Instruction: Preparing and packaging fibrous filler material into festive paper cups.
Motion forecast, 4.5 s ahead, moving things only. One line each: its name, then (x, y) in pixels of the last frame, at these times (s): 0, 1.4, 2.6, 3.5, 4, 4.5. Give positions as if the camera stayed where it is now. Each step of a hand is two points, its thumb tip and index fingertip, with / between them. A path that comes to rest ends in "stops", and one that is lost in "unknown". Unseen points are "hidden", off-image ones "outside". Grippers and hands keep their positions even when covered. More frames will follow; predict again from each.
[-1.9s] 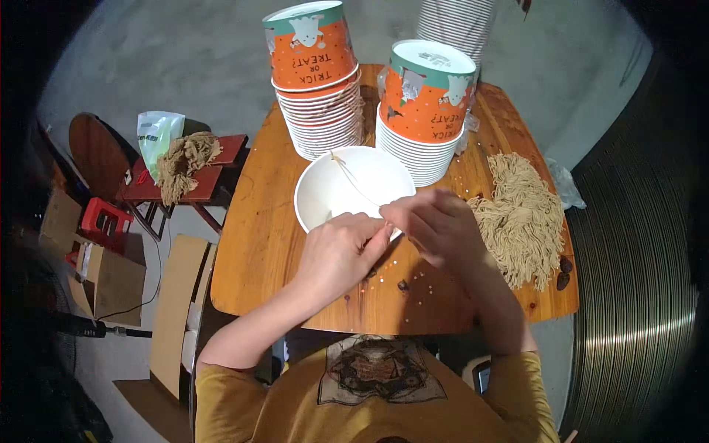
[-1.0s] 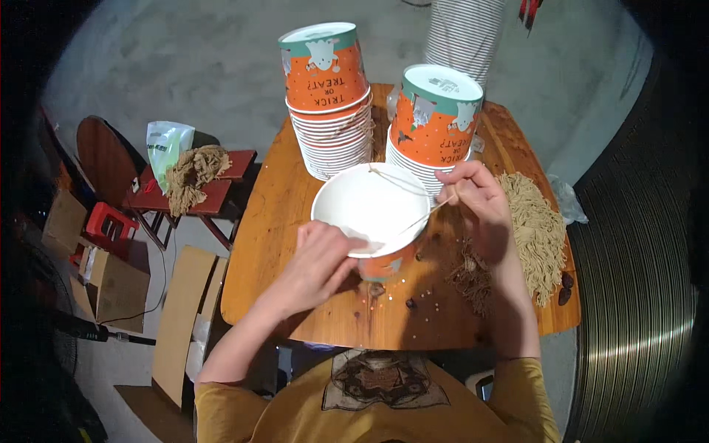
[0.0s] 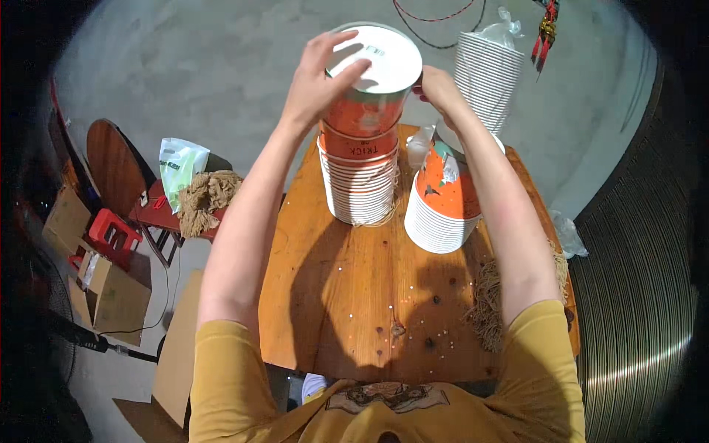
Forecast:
orange Halloween paper cup: (369, 83) (377, 142) stops
orange Halloween paper cup: (448, 181) (463, 169) (497, 173) (384, 262) (397, 267) (395, 266)
strand of tan twine: hidden hidden hidden hidden (398, 367) (407, 341)
left hand: (361, 64)/(344, 34) (445, 221)/(407, 180) (440, 156)/(451, 136) (381, 309)/(381, 301) (386, 318)/(393, 302) (401, 347)/(409, 333)
right hand: (409, 71)/(402, 80) (470, 139)/(475, 138) (587, 212)/(585, 205) (493, 296)/(493, 293) (354, 431)/(349, 431) (406, 345)/(404, 354)

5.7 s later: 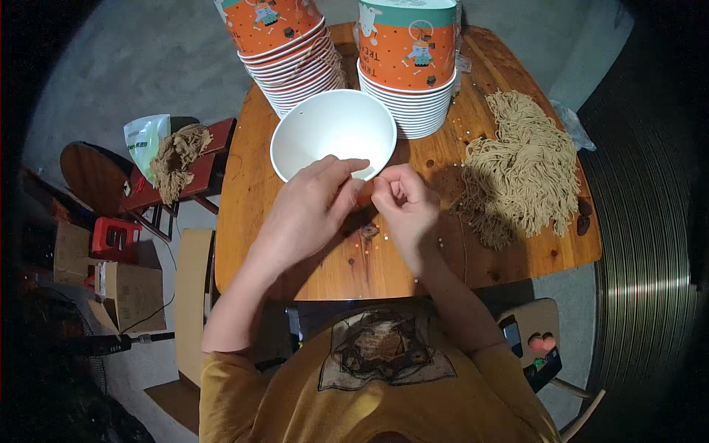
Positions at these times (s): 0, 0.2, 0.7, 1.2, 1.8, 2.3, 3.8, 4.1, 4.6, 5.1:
orange Halloween paper cup: (333, 142) (334, 142) (331, 146) (328, 148) (333, 149) (335, 150) (341, 152) (344, 153) (348, 150) (350, 149)
strand of tan twine: (371, 186) (370, 184) (376, 173) (383, 174) (390, 146) (396, 151) (403, 170) (402, 163) (412, 159) (417, 155)
left hand: (352, 184)/(358, 168) (357, 172)/(367, 166) (366, 168)/(363, 169) (383, 134)/(380, 141) (391, 153)/(383, 165) (389, 149)/(389, 157) (387, 155)/(390, 155) (396, 163)/(399, 162) (414, 170)/(402, 172) (409, 169)/(396, 173)
right hand: (377, 185)/(383, 187) (376, 183)/(382, 186) (375, 182)/(379, 185) (395, 182)/(399, 188) (395, 143)/(398, 146) (395, 164)/(396, 167) (390, 174)/(399, 177) (400, 170)/(408, 176) (418, 155)/(419, 160) (422, 154)/(419, 159)

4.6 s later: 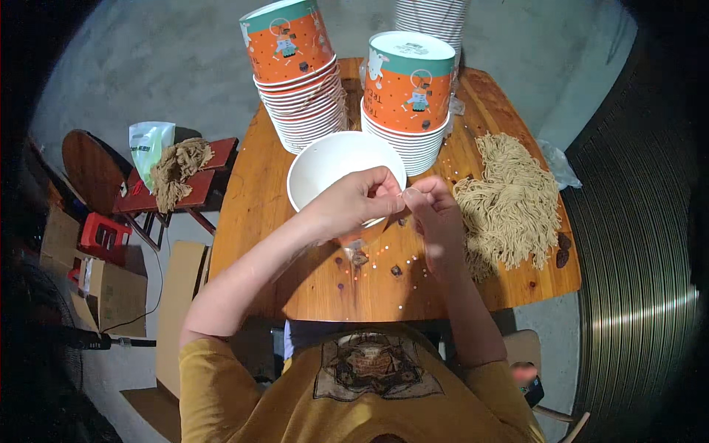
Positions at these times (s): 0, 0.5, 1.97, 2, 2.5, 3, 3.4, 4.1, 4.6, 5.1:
left hand: (404, 205)/(394, 206) (400, 204)/(388, 207) (385, 199)/(389, 193) (385, 200)/(389, 194) (386, 207)/(388, 188) (387, 206)/(389, 185) (381, 208)/(390, 191) (390, 209)/(389, 206) (384, 206)/(379, 202) (384, 207)/(380, 203)
right hand: (409, 192)/(410, 196) (412, 191)/(409, 195) (405, 212)/(402, 214) (409, 209)/(404, 213) (409, 194)/(403, 197) (401, 203)/(405, 203) (399, 205)/(403, 205) (401, 205)/(404, 206) (396, 208)/(404, 208) (395, 211)/(402, 209)

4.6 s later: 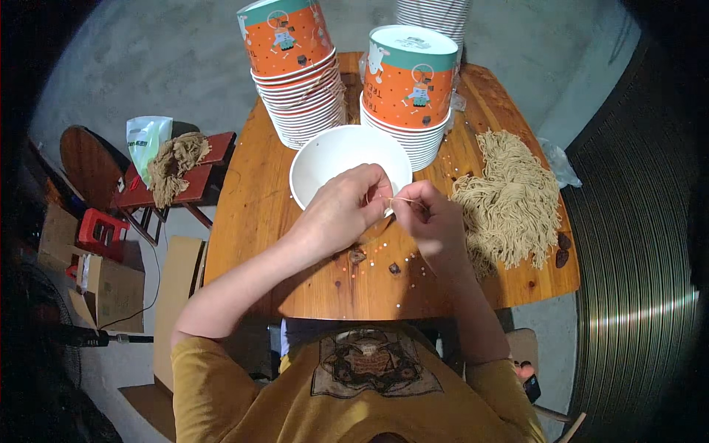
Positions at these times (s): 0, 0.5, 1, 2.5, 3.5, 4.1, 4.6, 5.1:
strand of tan twine: (399, 199) (400, 202) (401, 201) (392, 192) (399, 203) (398, 205) (402, 205) (408, 212)
left hand: (384, 203)/(378, 198) (383, 204)/(379, 200) (384, 207)/(390, 183) (391, 199)/(385, 174) (391, 201)/(389, 179) (388, 201)/(386, 178) (386, 202)/(384, 179) (384, 211)/(385, 191)
right hand: (396, 206)/(403, 206) (394, 208)/(402, 206) (398, 205)/(402, 205) (402, 208)/(404, 196) (401, 201)/(406, 208) (403, 201)/(402, 206) stops

